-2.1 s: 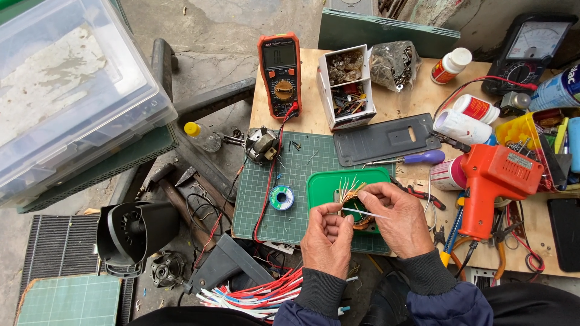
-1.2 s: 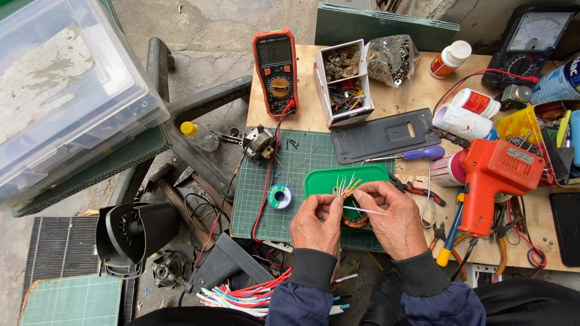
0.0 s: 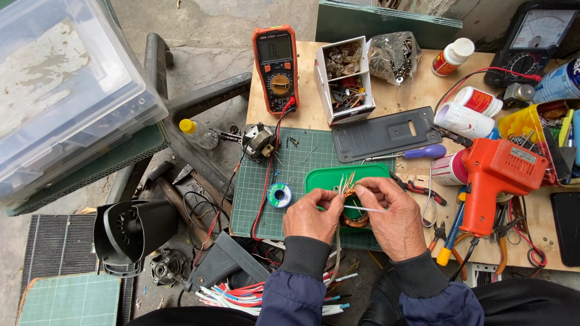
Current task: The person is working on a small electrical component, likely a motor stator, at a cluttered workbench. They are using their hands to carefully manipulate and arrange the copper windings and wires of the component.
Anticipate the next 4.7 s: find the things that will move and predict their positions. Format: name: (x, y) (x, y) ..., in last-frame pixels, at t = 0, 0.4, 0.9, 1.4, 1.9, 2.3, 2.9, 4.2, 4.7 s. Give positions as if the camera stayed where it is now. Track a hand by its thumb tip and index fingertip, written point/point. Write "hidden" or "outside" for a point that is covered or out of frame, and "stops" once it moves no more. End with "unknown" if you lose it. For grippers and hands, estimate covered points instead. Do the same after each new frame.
thin white insulating sleeve: (364, 212) (365, 209) (364, 210) (349, 233) (352, 245) stops
left hand: (341, 197)/(336, 200) (340, 198)/(336, 196) (338, 196)/(338, 199) (350, 205)/(337, 200) (344, 208)/(333, 196) stops
right hand: (359, 187)/(357, 184) (369, 185)/(366, 183) (379, 197)/(363, 192) (356, 234)/(345, 227) (394, 217)/(389, 208) (380, 211)/(380, 202) (373, 208)/(378, 203) (378, 214)/(379, 211) (381, 207)/(384, 203)

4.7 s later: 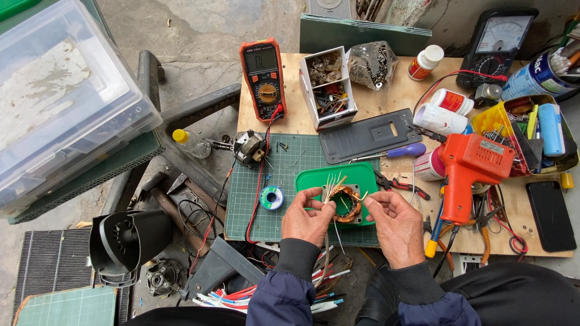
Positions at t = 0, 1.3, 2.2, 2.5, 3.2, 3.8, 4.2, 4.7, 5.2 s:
thin white insulating sleeve: (339, 237) (339, 237) (339, 237) (339, 237) (339, 237) (351, 210) (354, 211) (359, 212) (362, 212)
left hand: (331, 206)/(319, 193) (331, 205)/(319, 193) (331, 205)/(321, 193) (331, 205)/(320, 192) (331, 204)/(321, 192) (326, 199)/(319, 187) (329, 199)/(324, 191) (335, 201)/(330, 198) (340, 199)/(339, 192)
right hand: (365, 201)/(369, 196) (369, 193)/(371, 191) (348, 206)/(348, 207) (345, 204)/(352, 213) (344, 201)/(345, 206) (354, 192)/(351, 193) (362, 191)/(358, 193) (365, 201)/(361, 201) (360, 197)/(355, 198)

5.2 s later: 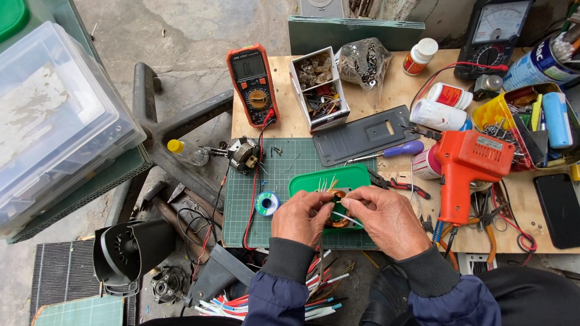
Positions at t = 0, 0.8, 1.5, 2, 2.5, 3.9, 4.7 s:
thin white insulating sleeve: (348, 219) (341, 214) (339, 216) (330, 216) (334, 218) (335, 216) (330, 215)
left hand: (330, 204)/(329, 197) (325, 203)/(323, 201) (325, 205)/(324, 186) (322, 198)/(318, 195) (321, 200)/(317, 197) (321, 199)/(317, 197) (315, 196)/(315, 198)
right hand: (348, 203)/(343, 204) (343, 192)/(339, 196) (334, 191)/(331, 191) (330, 202)/(332, 190) (336, 191)/(334, 187) (331, 184)/(328, 190) (327, 192)/(320, 185)

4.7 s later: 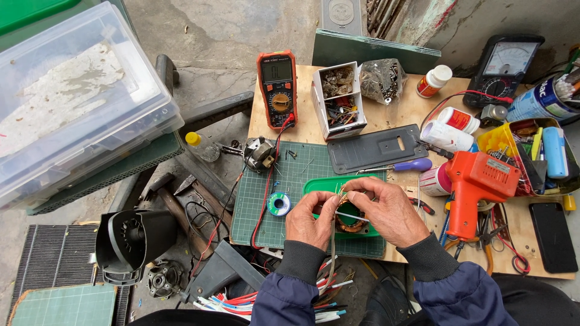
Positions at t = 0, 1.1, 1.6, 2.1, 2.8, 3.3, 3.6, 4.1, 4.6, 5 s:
left hand: (337, 198)/(336, 199) (335, 196)/(335, 199) (327, 193)/(330, 189) (318, 215)/(321, 207) (352, 243)/(355, 226) (359, 240)/(355, 212) (364, 239)/(360, 220) (346, 228)/(346, 229) (338, 205)/(342, 201) (334, 202)/(343, 200)
right hand: (350, 195)/(342, 188) (352, 190)/(348, 185) (359, 196)/(356, 193) (364, 207)/(360, 205) (364, 207)/(361, 205) (366, 205)/(363, 204) (367, 205)/(363, 203) (364, 206)/(362, 202) (360, 205)/(357, 202) (356, 205)/(354, 201)

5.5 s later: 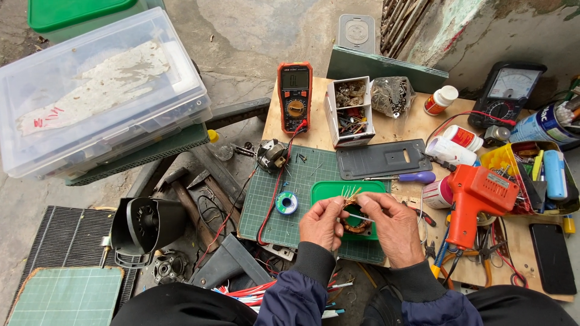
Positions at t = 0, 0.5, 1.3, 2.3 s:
left hand: (340, 197)/(341, 203) (327, 199)/(333, 201) stops
right hand: (362, 200)/(358, 197) (360, 184)/(361, 181) (359, 187)/(357, 189) (366, 183)/(365, 183)

